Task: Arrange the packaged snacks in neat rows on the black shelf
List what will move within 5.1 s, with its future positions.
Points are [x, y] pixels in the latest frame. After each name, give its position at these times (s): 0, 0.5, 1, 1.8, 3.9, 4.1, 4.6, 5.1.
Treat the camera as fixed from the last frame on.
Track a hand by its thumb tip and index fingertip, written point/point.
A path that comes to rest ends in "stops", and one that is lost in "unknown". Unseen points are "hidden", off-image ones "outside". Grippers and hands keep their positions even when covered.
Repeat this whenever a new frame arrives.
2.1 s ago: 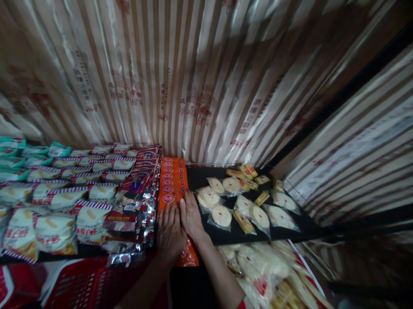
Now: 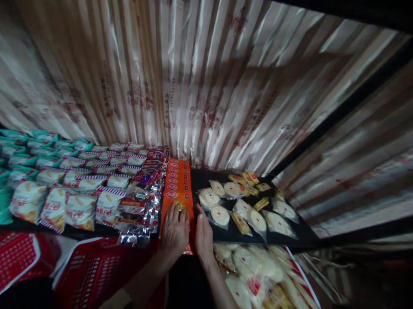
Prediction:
left hand: [186, 219]/[186, 208] [180, 230]/[182, 215] [188, 207]/[183, 194] [187, 207]/[181, 195] [181, 207]/[179, 199] [183, 211]/[182, 201] [183, 217]/[184, 208] [191, 291]/[199, 276]
right hand: [201, 215]/[197, 206] [198, 207]/[194, 199] [187, 180]/[186, 177] [175, 180]/[177, 174] [173, 187]/[171, 182] [173, 187]/[171, 182] [173, 186]/[171, 181] [184, 211]/[178, 207]

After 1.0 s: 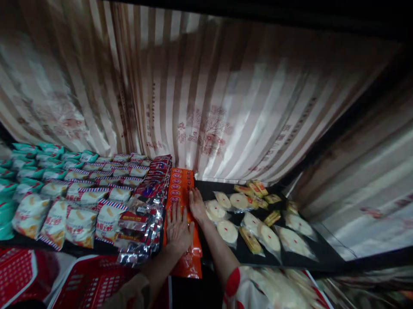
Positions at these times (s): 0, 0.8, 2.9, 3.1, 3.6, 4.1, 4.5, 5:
left hand: [191, 222]/[186, 207] [190, 221]/[184, 208] [184, 222]/[182, 213] [186, 226]/[186, 215] [186, 234]/[188, 224] outside/[205, 306] outside outside
right hand: [190, 192]/[189, 188] [177, 192]/[180, 185] [175, 199]/[174, 194] [175, 199]/[174, 194] [175, 198]/[174, 193] [187, 227]/[181, 222] outside/[193, 299] outside

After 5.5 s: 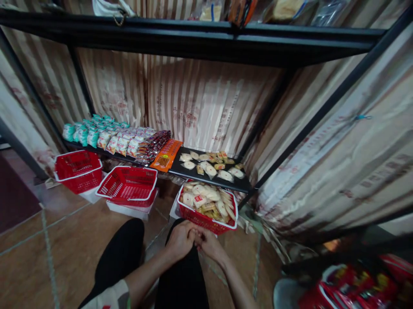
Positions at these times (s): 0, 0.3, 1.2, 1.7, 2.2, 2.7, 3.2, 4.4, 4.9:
round white rice cracker packet with red label: hidden hidden hidden hidden [193, 197] [191, 187] [193, 176] [188, 162] [193, 169]
left hand: [191, 229]/[198, 232] [190, 232]/[197, 233] [187, 209]/[191, 208] [186, 198]/[189, 188] [187, 197]/[191, 195] [189, 184]/[193, 180] [187, 177]/[189, 173] [185, 163]/[183, 162] [190, 168]/[190, 169]
right hand: [193, 233]/[192, 237] [207, 223]/[205, 226] [206, 214]/[203, 218] [196, 204]/[194, 206] [194, 202]/[193, 199] [194, 188]/[194, 191] [198, 175]/[197, 179] unknown

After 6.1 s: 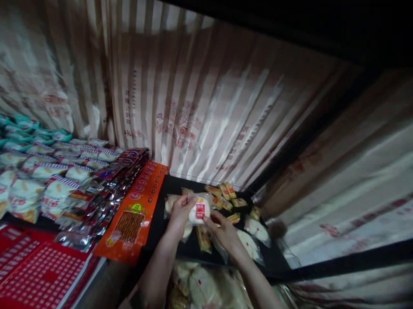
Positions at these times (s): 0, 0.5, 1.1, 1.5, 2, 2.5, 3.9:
round white rice cracker packet with red label: [199, 209] [187, 183] [175, 176] [173, 176] stops
round white rice cracker packet with red label: [188, 192] [188, 192] [188, 192] [188, 192] [188, 192] [187, 197] [183, 185]
left hand: [200, 198]/[196, 198] [182, 184]/[178, 177] [183, 184]/[182, 179] [180, 186]/[180, 181] [177, 189]/[179, 185] [182, 197]/[186, 192] [178, 182]/[175, 179]
right hand: [204, 217]/[202, 214] [189, 185]/[191, 188] [180, 179]/[178, 182] [179, 179]/[179, 181] [185, 181]/[185, 180] [191, 203]/[187, 195] [188, 178]/[189, 178]

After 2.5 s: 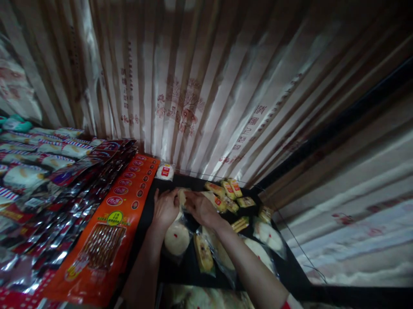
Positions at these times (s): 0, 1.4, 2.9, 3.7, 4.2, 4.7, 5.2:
round white rice cracker packet with red label: [182, 198] [177, 184] [167, 176] stops
round white rice cracker packet with red label: [177, 215] [177, 215] [177, 215] [177, 215] [177, 215] [177, 215] [163, 216]
left hand: [176, 199]/[181, 191] [170, 180]/[167, 175] [160, 186]/[163, 183] unknown
right hand: [187, 205]/[182, 195] [184, 176]/[185, 174] [173, 175]/[175, 175] [159, 186]/[154, 181] unknown

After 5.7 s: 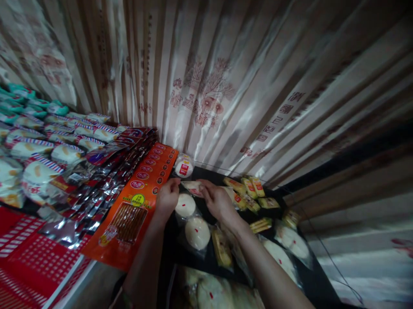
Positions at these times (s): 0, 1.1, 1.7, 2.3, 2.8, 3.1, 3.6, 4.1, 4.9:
round white rice cracker packet with red label: [192, 188] [187, 173] [184, 171] [185, 168] [185, 168] [185, 168] [185, 168] hidden hidden
round white rice cracker packet with red label: [185, 205] [185, 205] [185, 205] [182, 209] [188, 194] [190, 190] [185, 186] [184, 181] [183, 178]
left hand: [176, 186]/[180, 180] [178, 181]/[179, 175] [180, 183]/[182, 178] [175, 183]/[181, 180] [182, 178]/[184, 180] [187, 180]/[188, 183] [175, 179]/[177, 177] [182, 184]/[185, 180] [181, 186]/[185, 181]
right hand: [201, 187]/[193, 183] [193, 173]/[197, 169] [189, 175]/[195, 165] [181, 228]/[179, 204] [195, 191]/[188, 190] [194, 178]/[190, 178] [193, 183]/[194, 184] [190, 177]/[189, 176] [189, 269]/[183, 234]

